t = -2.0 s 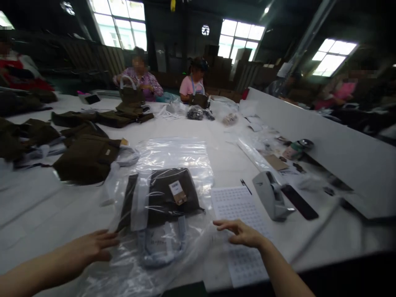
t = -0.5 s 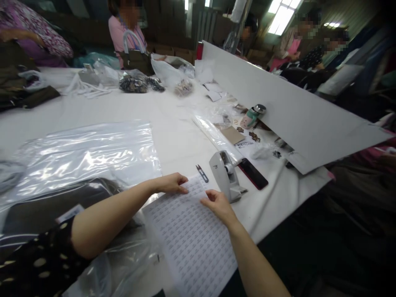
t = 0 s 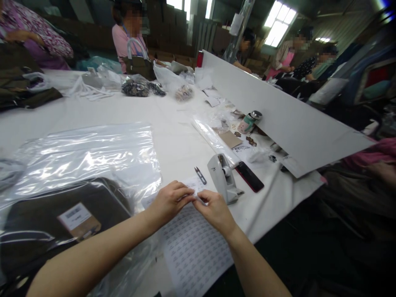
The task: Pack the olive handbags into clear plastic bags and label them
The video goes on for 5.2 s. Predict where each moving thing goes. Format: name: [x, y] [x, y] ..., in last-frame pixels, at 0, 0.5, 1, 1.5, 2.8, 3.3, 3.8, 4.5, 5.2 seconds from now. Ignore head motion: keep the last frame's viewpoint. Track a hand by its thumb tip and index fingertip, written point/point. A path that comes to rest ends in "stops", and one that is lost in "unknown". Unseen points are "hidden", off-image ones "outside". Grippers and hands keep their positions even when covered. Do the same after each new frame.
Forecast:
olive handbag: [65, 227] [65, 227] [65, 227] [62, 241] [60, 233] outside [42, 251] [29, 238] [61, 233]
clear plastic bag: [74, 243] [74, 243] [74, 243] [66, 274] [60, 257] [1, 248] [64, 226] [27, 214] [93, 246]
small white label sticker: hidden [191, 197] [116, 237] outside outside hidden hidden outside hidden
left hand: [194, 199]/[196, 194] [186, 191]/[187, 194] [89, 266]/[107, 259] outside outside unknown
right hand: [194, 199]/[193, 203] [195, 199]/[190, 199] [115, 236]/[118, 243] outside outside unknown

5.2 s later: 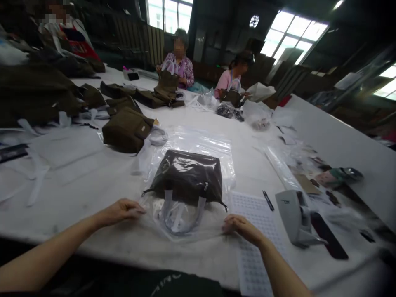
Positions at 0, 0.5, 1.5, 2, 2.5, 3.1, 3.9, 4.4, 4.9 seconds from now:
olive handbag: [187, 179] [193, 182] [193, 182] [193, 182] [193, 182] [193, 182] [193, 182] [197, 197] [194, 193]
clear plastic bag: [186, 198] [184, 209] hidden hidden [190, 203] [188, 207] [196, 203] [189, 216] [185, 210]
strip of clear tape: hidden hidden hidden [334, 227] [304, 239] [183, 185] hidden hidden hidden
left hand: [141, 213]/[144, 213] [138, 205]/[142, 210] unknown
right hand: [233, 218]/[228, 223] [166, 254]/[167, 257] [322, 233]/[318, 229] [341, 237]/[335, 235] [305, 237]/[313, 247] [182, 187]/[186, 178] [219, 236]/[213, 233] [201, 237]/[202, 248] [195, 209]/[190, 208]

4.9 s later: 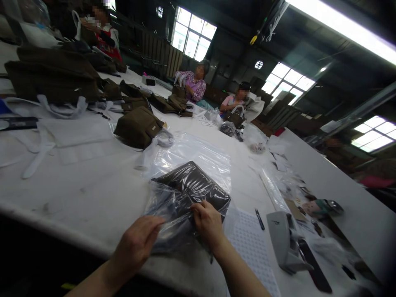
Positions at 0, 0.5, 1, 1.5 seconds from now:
strip of clear tape: hidden hidden [307, 238] [297, 253]
left hand: [159, 228]/[165, 218] [179, 217]/[187, 203] unknown
right hand: [196, 210]/[191, 209] [258, 220]/[255, 215] [314, 251]/[315, 249] [296, 252]/[299, 263]

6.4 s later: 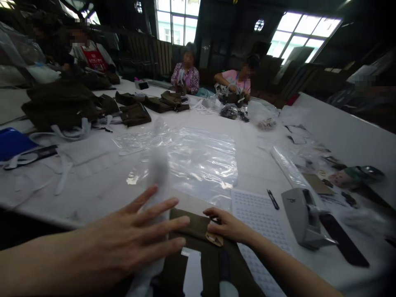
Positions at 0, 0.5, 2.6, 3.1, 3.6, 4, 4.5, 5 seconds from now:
olive handbag: [198, 256] [188, 252] hidden hidden [182, 196] stops
clear plastic bag: [179, 163] [179, 163] [174, 143] [198, 137] [195, 139] [200, 143] [197, 147] [197, 147]
left hand: [143, 255]/[187, 239] [169, 220]/[169, 201] [168, 135]/[168, 137] unknown
right hand: [208, 228]/[204, 213] [218, 222]/[224, 214] [188, 167]/[187, 160] [197, 168]/[199, 159] [206, 166]/[206, 159] [213, 168]/[209, 169] [217, 175]/[210, 172] [217, 160]/[215, 163]

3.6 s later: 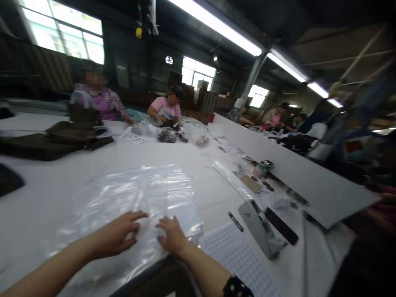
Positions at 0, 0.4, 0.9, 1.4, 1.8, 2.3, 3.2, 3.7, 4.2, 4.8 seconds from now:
clear plastic bag: [127, 219] [136, 228] [134, 231] [133, 238] [131, 248] [127, 269] [128, 278] [136, 249] [140, 234] [138, 234]
right hand: [159, 241]/[157, 226] [170, 239]/[165, 242] [178, 245]/[168, 247] [172, 224]/[170, 229] [192, 242]/[188, 230] [195, 255]/[188, 241] [188, 202]/[194, 211] unknown

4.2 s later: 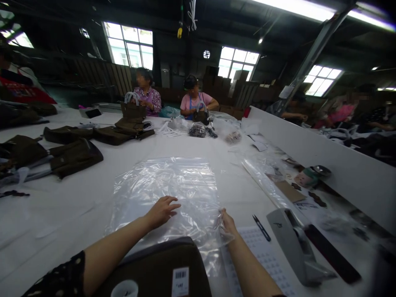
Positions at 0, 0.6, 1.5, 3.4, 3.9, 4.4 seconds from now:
clear plastic bag: [167, 206] [165, 203] [162, 204] [132, 188] [142, 204] [155, 225]
left hand: [174, 214]/[180, 207] [160, 226]/[153, 228] [118, 234]/[116, 239] [100, 250]/[92, 265] unknown
right hand: [222, 204]/[220, 215] [199, 231]/[203, 205] [208, 228]/[210, 232] unknown

